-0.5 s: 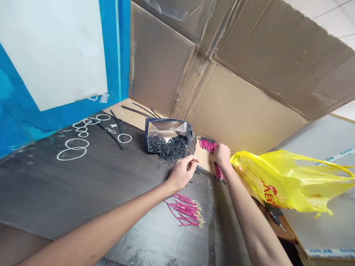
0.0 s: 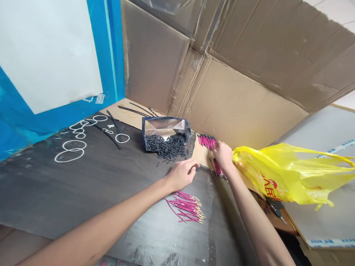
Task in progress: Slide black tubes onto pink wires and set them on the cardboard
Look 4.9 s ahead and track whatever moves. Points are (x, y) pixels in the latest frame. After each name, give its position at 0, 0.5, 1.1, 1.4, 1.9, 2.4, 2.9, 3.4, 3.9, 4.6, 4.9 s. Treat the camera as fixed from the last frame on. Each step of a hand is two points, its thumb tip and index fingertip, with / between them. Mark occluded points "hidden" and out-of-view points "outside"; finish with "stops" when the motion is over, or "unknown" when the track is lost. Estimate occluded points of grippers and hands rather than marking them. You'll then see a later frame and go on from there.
bunch of pink wires with metal tips: hidden hidden hidden (198, 193) (195, 189) (196, 190) (200, 186) (203, 181) (203, 184) (204, 185) (205, 187)
left hand: (195, 168)/(200, 170) (194, 166)/(195, 168) (200, 171)/(200, 174) (203, 182)/(201, 187) (199, 191)/(192, 193) (197, 189)/(191, 193) (203, 186)/(196, 192) (205, 182)/(202, 188) (206, 184)/(200, 190) (207, 185)/(200, 191) (209, 187)/(200, 193)
right hand: (216, 146)/(215, 147) (210, 187)/(206, 186) (196, 206)/(196, 194) (197, 198)/(197, 195) (200, 193)/(200, 195) (201, 192)/(199, 192) (206, 188)/(204, 191) (213, 184)/(206, 182) (211, 186)/(207, 185) (213, 185)/(210, 190) (214, 185)/(210, 186)

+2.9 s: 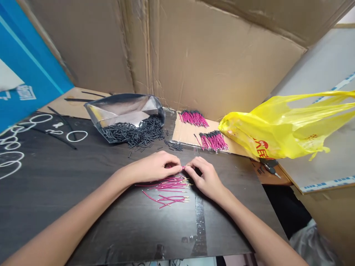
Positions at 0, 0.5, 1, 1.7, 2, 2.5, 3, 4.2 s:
bunch of pink wires with metal tips: (180, 169) (181, 164) (180, 167) (182, 168) (182, 170) (183, 167) (184, 167) (162, 139)
left hand: (182, 169)/(176, 176) (183, 164)/(182, 171) (183, 166)/(178, 173) (185, 167)/(178, 175) (186, 169)/(176, 178) (187, 166)/(180, 176) (188, 167)/(181, 176) (166, 139)/(166, 145)
right hand: (186, 170)/(186, 173) (191, 165)/(185, 163) (189, 168)/(186, 166) (192, 166)/(190, 170) (192, 165)/(188, 167) (191, 166)/(191, 169) (191, 166)/(191, 167) (182, 148)/(185, 149)

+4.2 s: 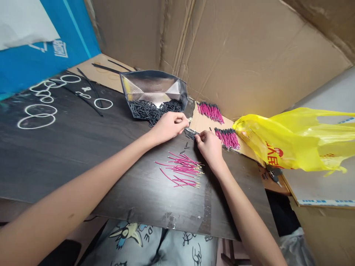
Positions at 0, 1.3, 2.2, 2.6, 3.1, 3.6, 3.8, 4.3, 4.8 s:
bunch of pink wires with metal tips: (185, 123) (193, 142) stops
small bunch of black tubes: (196, 136) (201, 144) (201, 144) (200, 145) (201, 145) (201, 146) (200, 146) (199, 148) (200, 145)
left hand: (189, 124)/(187, 130) (195, 145)/(191, 150) (195, 146)/(191, 150) (196, 147)/(192, 151) (196, 147)/(192, 150) (195, 147)/(191, 151) (193, 148)/(191, 151) (195, 150)/(191, 153) (197, 148)/(193, 151)
right hand: (197, 136)/(199, 138) (203, 145)/(201, 144) (202, 145)/(201, 144) (201, 147)/(201, 145) (202, 147)/(201, 145) (201, 147)/(201, 147) (201, 147)/(200, 147) (200, 148)/(200, 149) (204, 145)/(201, 145)

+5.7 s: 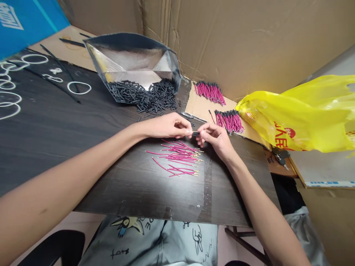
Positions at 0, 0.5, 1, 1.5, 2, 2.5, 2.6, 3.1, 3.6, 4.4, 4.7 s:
bunch of pink wires with metal tips: (190, 133) (188, 118) (186, 125) (187, 129) (187, 128) (187, 129) stops
small bunch of black tubes: (195, 134) (194, 119) hidden hidden hidden hidden hidden hidden hidden hidden hidden
left hand: (193, 136)/(188, 141) (191, 121)/(188, 127) (190, 130)/(184, 134) (190, 133)/(185, 136) (190, 132)/(186, 137) (191, 132)/(186, 137) (191, 133)/(186, 138) (191, 133)/(185, 138) (192, 131)/(187, 137) (193, 129)/(186, 135) (194, 129)/(186, 134)
right hand: (199, 134)/(199, 133) (194, 126)/(195, 127) (203, 128)/(202, 131) (201, 129)/(200, 132) (202, 129)/(201, 133) (201, 129)/(201, 133) (200, 129)/(200, 133) (196, 131)/(196, 134) (198, 127)/(195, 132) stops

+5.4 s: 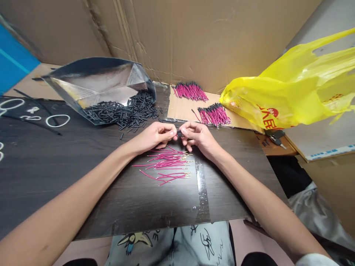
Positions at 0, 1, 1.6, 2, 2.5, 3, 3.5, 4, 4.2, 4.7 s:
bunch of pink wires with metal tips: (174, 135) (172, 133) (173, 132) (173, 133) (174, 132) (174, 133) (174, 138) (170, 140) (170, 141) (171, 137)

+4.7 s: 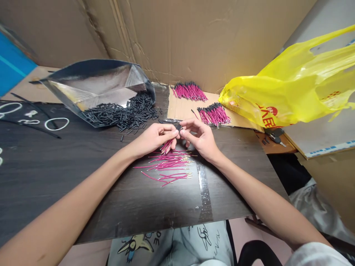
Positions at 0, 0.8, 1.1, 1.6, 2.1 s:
bunch of pink wires with metal tips: (171, 139) (175, 133) (173, 130) (175, 122) (194, 94)
left hand: (182, 134)/(176, 144) (180, 124)/(178, 133) (178, 124)/(178, 128) (174, 120)/(180, 122) (168, 128)/(177, 124)
right hand: (179, 134)/(180, 127) (172, 136)/(171, 134) (172, 137)/(172, 139) (180, 131)/(177, 128) (196, 92)/(194, 97)

